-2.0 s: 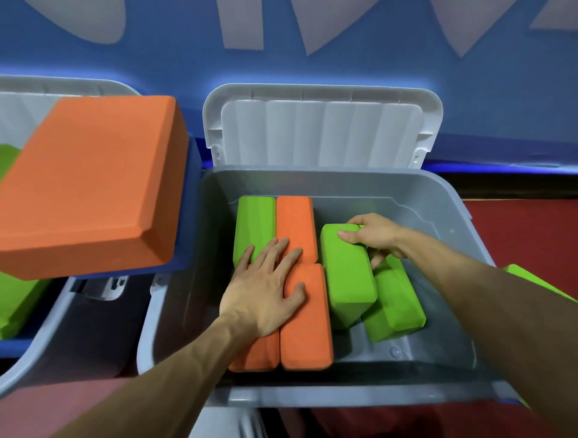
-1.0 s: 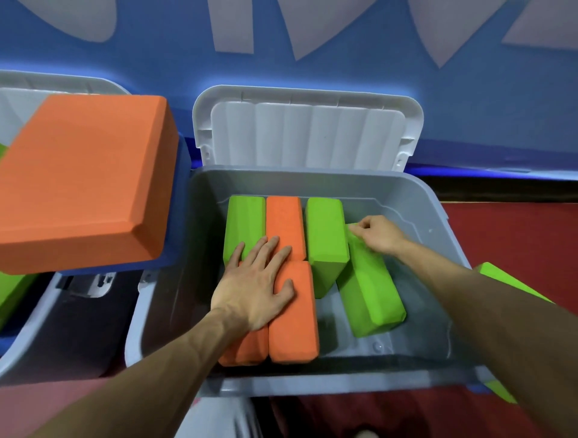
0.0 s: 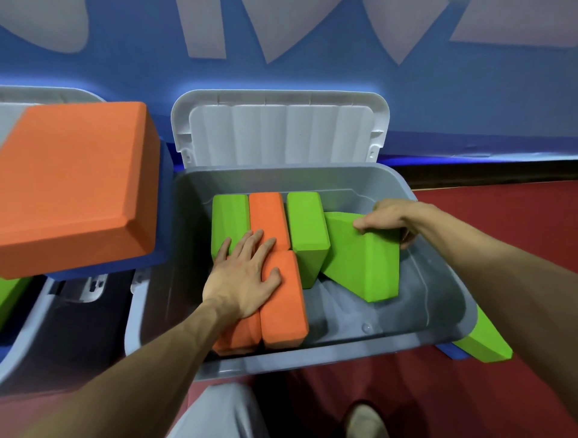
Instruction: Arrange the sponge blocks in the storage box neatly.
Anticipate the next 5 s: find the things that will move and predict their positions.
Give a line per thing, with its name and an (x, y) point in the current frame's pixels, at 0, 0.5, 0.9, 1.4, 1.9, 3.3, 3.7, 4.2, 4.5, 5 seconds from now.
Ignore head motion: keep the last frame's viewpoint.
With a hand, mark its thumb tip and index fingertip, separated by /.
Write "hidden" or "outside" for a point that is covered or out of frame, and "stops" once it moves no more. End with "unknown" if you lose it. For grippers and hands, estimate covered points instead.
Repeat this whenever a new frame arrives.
green sponge block: (366, 256) (345, 237) (340, 229) (340, 234) (350, 239) stops
green sponge block: (483, 336) (483, 336) (483, 336) (483, 336) (483, 336) outside (442, 133) (481, 191) (452, 221) (389, 213)
left hand: (278, 268)/(274, 235) (279, 266)/(273, 233) (279, 266)/(273, 234) (279, 267)/(273, 235) (328, 250)/(322, 226) (539, 244)/(513, 218) (447, 151)/(371, 147) (393, 236)/(393, 221) (362, 266)/(363, 254) (344, 246)/(337, 214)
right hand: (354, 229)/(373, 233) (332, 217)/(345, 202) (350, 208)/(344, 212) (339, 220)/(345, 220) (407, 192)/(412, 212) outside (449, 138)/(486, 132) (433, 187)/(494, 120) (417, 208)/(459, 163) (370, 203)/(391, 181)

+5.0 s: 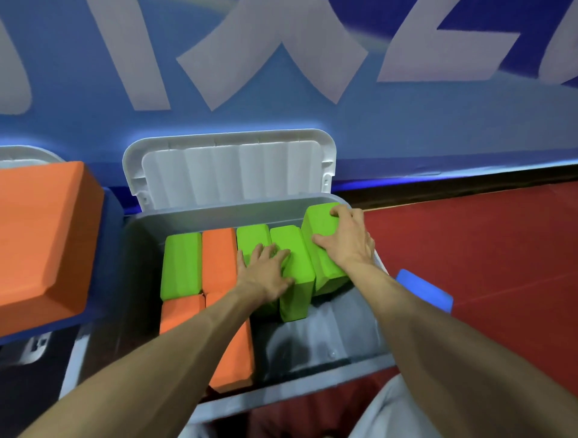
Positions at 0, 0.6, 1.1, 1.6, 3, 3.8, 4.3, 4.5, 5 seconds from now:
green sponge block: (325, 247) (325, 255) (326, 257) (331, 263) stops
blue sponge block: (424, 294) (424, 294) (424, 294) (424, 294) (484, 264) (294, 326) (272, 339) (263, 357) (263, 357)
left hand: (294, 278)/(288, 246) (293, 276)/(285, 246) (290, 278)/(283, 248) (394, 254)/(394, 250) (422, 275)/(413, 261) (263, 259)/(268, 252) (250, 278)/(256, 278) (247, 311)/(247, 294) (92, 275)/(121, 252)
right hand: (313, 236)/(332, 213) (319, 239)/(326, 217) (313, 236)/(326, 217) (425, 263)/(437, 256) (478, 271)/(485, 290) (260, 226)/(302, 208) (246, 265)/(280, 261) (276, 312)/(285, 284) (206, 269)/(203, 261)

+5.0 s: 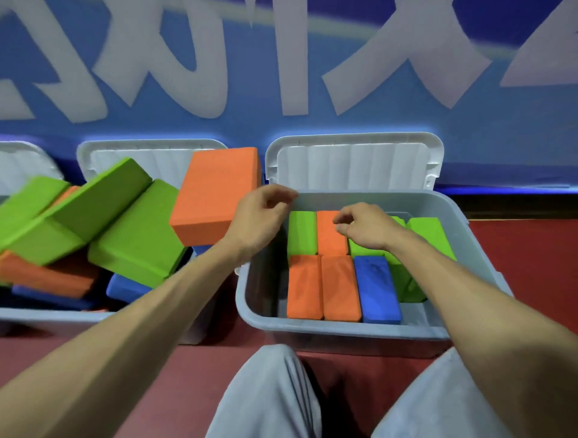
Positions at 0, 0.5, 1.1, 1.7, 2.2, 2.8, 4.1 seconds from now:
orange sponge block: (217, 194) (226, 194) (292, 148) (436, 231) (441, 258) (436, 266) (424, 271)
blue sponge block: (203, 249) (203, 249) (203, 249) (203, 249) (203, 249) (203, 249) (231, 210)
left hand: (281, 209)/(298, 198) (209, 193)/(182, 190) (276, 154)/(255, 170) (411, 206)/(408, 230) (420, 228)/(416, 223) (417, 235)/(408, 214) (256, 222)/(243, 197)
right hand: (337, 225)/(333, 222) (256, 217)/(272, 207) (313, 140)/(329, 123) (443, 161)/(454, 155) (447, 186)/(447, 192) (436, 197)/(441, 194) (319, 214)/(313, 208)

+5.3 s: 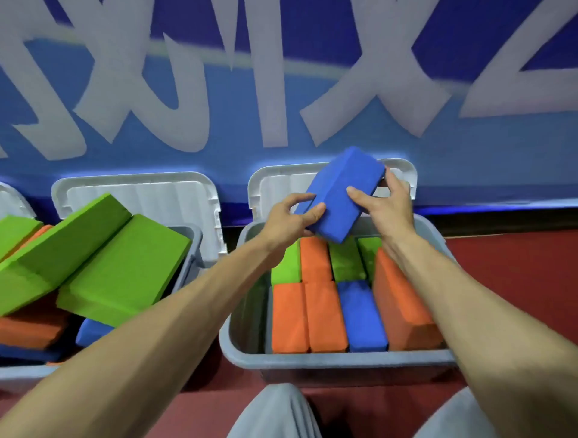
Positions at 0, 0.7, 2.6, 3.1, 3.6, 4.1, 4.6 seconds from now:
orange sponge block: (405, 303) (405, 303) hidden (423, 295) (424, 299) (417, 299) (418, 300)
blue sponge block: (341, 193) (527, 204) (492, 257) (513, 272) (507, 287) (480, 275) (481, 226)
left hand: (323, 211)/(317, 203) (507, 183)/(475, 202) unknown
right hand: (344, 190)/(363, 171) (500, 148)/(501, 140) (456, 199)/(463, 205) (480, 223)/(486, 226) (451, 257)/(473, 238) (433, 229)/(463, 212) (445, 184)/(483, 162)

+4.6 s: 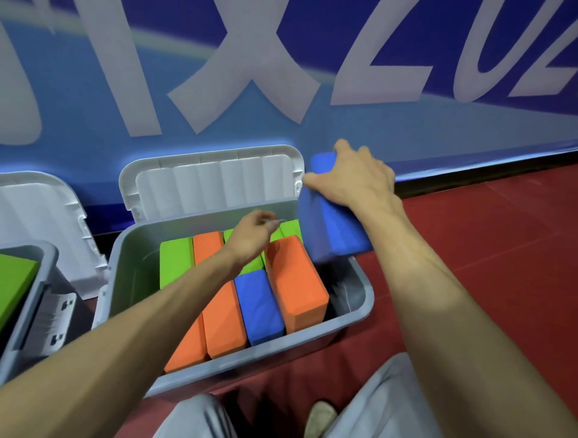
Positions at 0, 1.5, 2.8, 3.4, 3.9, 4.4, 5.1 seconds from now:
orange sponge block: (296, 282) (296, 282) (307, 292) (303, 291) (296, 297) stops
blue sponge block: (332, 212) (273, 180) (332, 267) (330, 269) (323, 271) (322, 284) (322, 287)
left hand: (277, 220)/(278, 217) (244, 189)/(225, 189) (307, 291)/(300, 257) (286, 277)/(289, 260) (275, 253)/(259, 248) (274, 261)/(261, 253) (276, 262)/(266, 254)
right hand: (308, 173)/(338, 150) (317, 233)/(298, 222) (308, 247)/(340, 223) (322, 216)/(322, 213) (289, 220)/(289, 217) (293, 238)/(292, 230) (299, 243)/(295, 241)

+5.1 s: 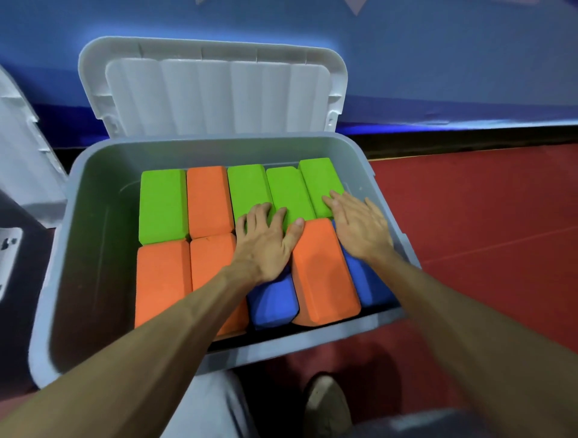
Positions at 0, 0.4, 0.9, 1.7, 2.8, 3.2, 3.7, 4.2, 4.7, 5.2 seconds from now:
blue sponge block: (368, 271) (354, 258) stops
left hand: (302, 223)/(285, 206) (234, 227)/(235, 203) (208, 239)/(200, 206) (209, 238)/(199, 205) (291, 233)/(290, 200) (295, 240)/(290, 205) (283, 234)/(288, 208) (182, 226)/(176, 197) (183, 224)/(176, 194) (227, 235)/(222, 201)
right hand: (334, 199)/(324, 193) (327, 197)/(322, 201) (272, 200)/(279, 181) (273, 207)/(279, 186) (316, 196)/(319, 177) (320, 208)/(320, 183) (317, 203)/(320, 178) (266, 194)/(268, 175) (218, 220)/(215, 192) (317, 215)/(323, 187)

